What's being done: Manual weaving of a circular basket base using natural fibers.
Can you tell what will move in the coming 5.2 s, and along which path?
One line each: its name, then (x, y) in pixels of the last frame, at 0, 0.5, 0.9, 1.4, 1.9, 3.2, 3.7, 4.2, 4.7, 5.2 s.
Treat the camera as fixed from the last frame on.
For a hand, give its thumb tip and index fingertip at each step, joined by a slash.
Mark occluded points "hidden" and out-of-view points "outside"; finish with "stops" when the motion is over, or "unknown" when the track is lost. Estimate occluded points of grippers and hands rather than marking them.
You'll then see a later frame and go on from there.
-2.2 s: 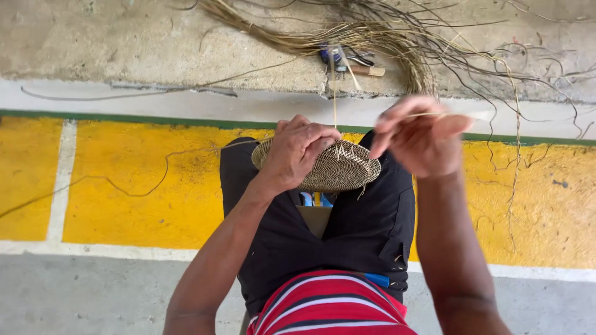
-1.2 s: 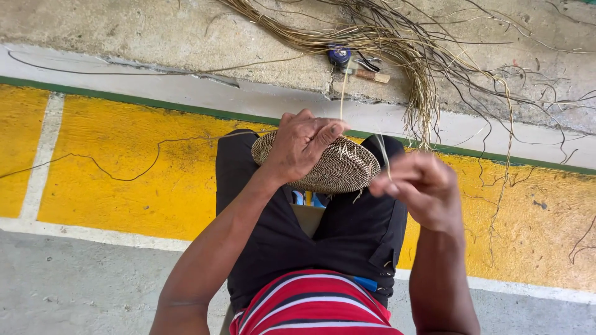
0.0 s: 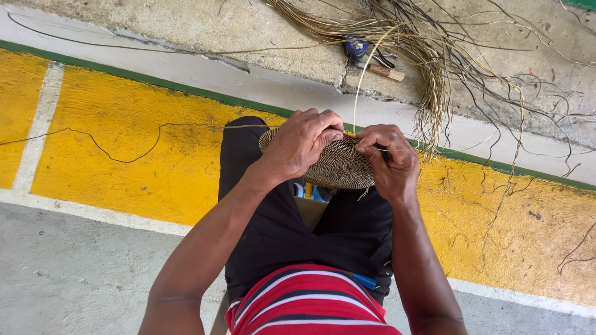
round woven basket base: (322, 160) (323, 161) (325, 158) (332, 165) (334, 161) (344, 162) (331, 160) (326, 165) stops
pale weaving fiber strand: (363, 70) (374, 35) (377, 189) (374, 228) (347, 179) (336, 65) (355, 128) (349, 112) (348, 94) (376, 83)
long dark wavy fiber strand: (121, 161) (120, 162) (127, 156) (141, 162) (144, 162) (167, 160) (132, 167) (128, 166) stops
left hand: (342, 135)/(337, 132) (341, 143)/(337, 138) (345, 146)/(346, 138) (338, 153)/(357, 143) (340, 145)/(358, 138) (341, 147)/(356, 146) (340, 136)/(343, 132) (343, 137)/(325, 150) (335, 137)/(343, 140) (338, 143)/(349, 132)
right hand: (359, 145)/(362, 142) (352, 155)/(356, 146) (359, 108)/(361, 105) (365, 134)/(359, 124) (384, 88)/(377, 83) (368, 7)/(357, 9) (531, 111)/(521, 102) (368, 164)/(361, 164) (363, 156)/(366, 153) (359, 149)/(362, 145)

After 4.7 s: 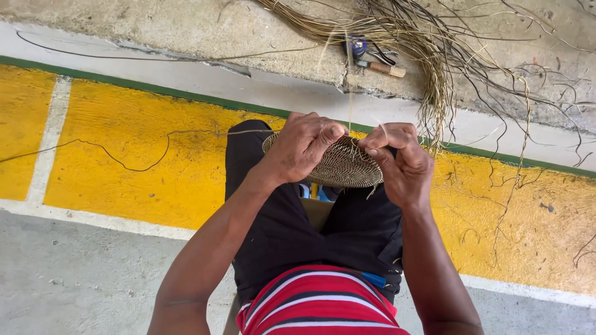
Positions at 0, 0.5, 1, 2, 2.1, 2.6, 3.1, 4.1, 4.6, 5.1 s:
round woven basket base: (327, 160) (326, 159) (325, 160) (331, 167) (331, 169) (329, 167) (323, 185) (328, 172) (325, 165) (326, 167)
pale weaving fiber strand: (349, 88) (377, 76) (380, 85) (406, 224) (421, 215) (371, 152) (351, 197) (351, 128) (372, 126) (371, 185)
long dark wavy fiber strand: (132, 169) (132, 168) (134, 170) (137, 174) (139, 172) (130, 170) (163, 166) (148, 180) (134, 181) (132, 182)
left hand: (338, 132)/(345, 135) (340, 138)/(351, 127) (341, 141)/(353, 128) (337, 160)/(357, 140) (336, 163)/(359, 145) (333, 166)/(358, 145) (323, 225)/(311, 213) (343, 168)/(343, 158) (349, 153)/(349, 146) (340, 162)/(360, 147)
right hand: (366, 150)/(369, 147) (362, 144)/(365, 140) (358, 141)/(363, 138) (361, 138)/(353, 132) (352, 146)/(344, 141) (361, 167)/(357, 160) (360, 214)/(359, 204) (361, 174)/(357, 168) (364, 128)/(365, 122) (372, 158)/(369, 147)

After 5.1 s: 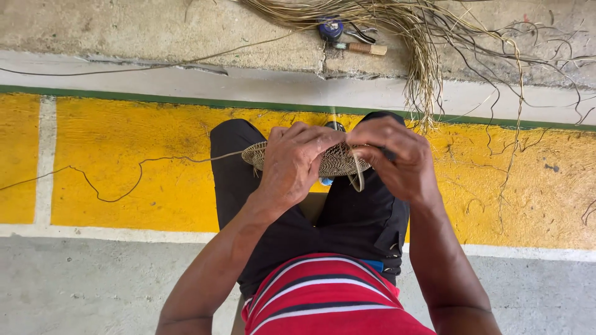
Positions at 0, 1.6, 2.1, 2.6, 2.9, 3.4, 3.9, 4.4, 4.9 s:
round woven basket base: (310, 158) (311, 156) (308, 159) (310, 158) (309, 158) (306, 158) (307, 161) (310, 171) (309, 169)
pale weaving fiber strand: (358, 172) hidden (347, 89) (341, 77) (341, 77) (337, 78) (337, 83) (359, 193) (353, 106)
long dark wavy fiber strand: (110, 200) (111, 202) (110, 197) (104, 194) (100, 198) (96, 196) (104, 199) (109, 202) (111, 196)
left hand: (325, 151)/(343, 134) (323, 135)/(332, 127) (335, 140)/(332, 126) (317, 142)/(332, 126) (313, 144)/(331, 126) (315, 145)/(328, 118) (319, 147)/(324, 113) (321, 169)/(317, 160) (322, 174)/(319, 167)

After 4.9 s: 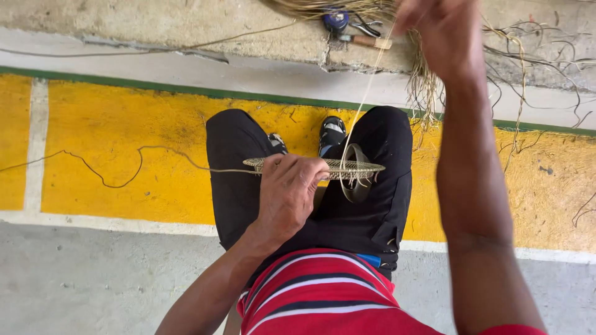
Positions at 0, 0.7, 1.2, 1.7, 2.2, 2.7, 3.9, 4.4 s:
round woven basket base: (315, 168) (313, 162) (309, 158) (320, 159) (321, 158) (319, 158) (312, 156) (312, 156)
pale weaving fiber strand: (361, 107) (350, 117) (364, 118) (370, 155) (356, 95) (409, 156) (370, 90) (370, 98)
long dark wavy fiber strand: (114, 186) (118, 223) (87, 178) (106, 202) (111, 197) (111, 197) (108, 194) (105, 194)
left hand: (327, 174)/(325, 166) (326, 158)/(316, 153) (330, 147)/(330, 140) (331, 151)/(354, 135) (334, 150)/(354, 137) (335, 150)/(352, 138) (325, 140)/(338, 123) (325, 140)/(338, 122)
right hand: (386, 50)/(376, 51) (343, 156)/(349, 150) (352, 111)/(348, 107) (368, 135)/(362, 121) (390, 35)/(376, 37) (381, 27)/(365, 35) (351, 143)/(356, 138) (345, 138)/(350, 136)

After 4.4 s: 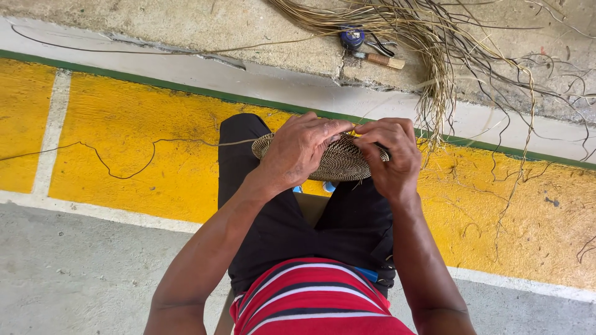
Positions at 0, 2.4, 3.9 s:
pale weaving fiber strand: (382, 102) hidden (385, 216)
long dark wavy fiber strand: (121, 177) (131, 186) (131, 179)

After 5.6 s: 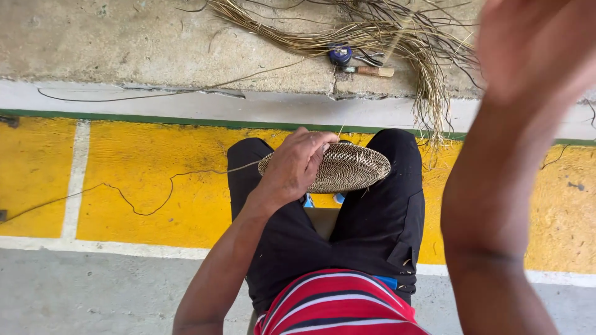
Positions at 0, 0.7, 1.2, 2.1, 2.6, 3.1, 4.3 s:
pale weaving fiber strand: (386, 58) (363, 108) (405, 199) (345, 180) (322, 104) hidden (350, 139)
long dark wavy fiber strand: (143, 214) (135, 215) (133, 214) (163, 205) (174, 205) (149, 219) (132, 214)
left hand: (326, 148)/(335, 136) (327, 148)/(335, 134) (327, 154)/(337, 139) (330, 157)/(341, 148) (329, 159)/(339, 152) (323, 149)/(328, 139) (325, 160)/(338, 137)
right hand: (439, 32)/(441, 20) (344, 156)/(346, 150) (348, 154)/(344, 141) (345, 138)/(336, 127) outside/(314, 10) unknown

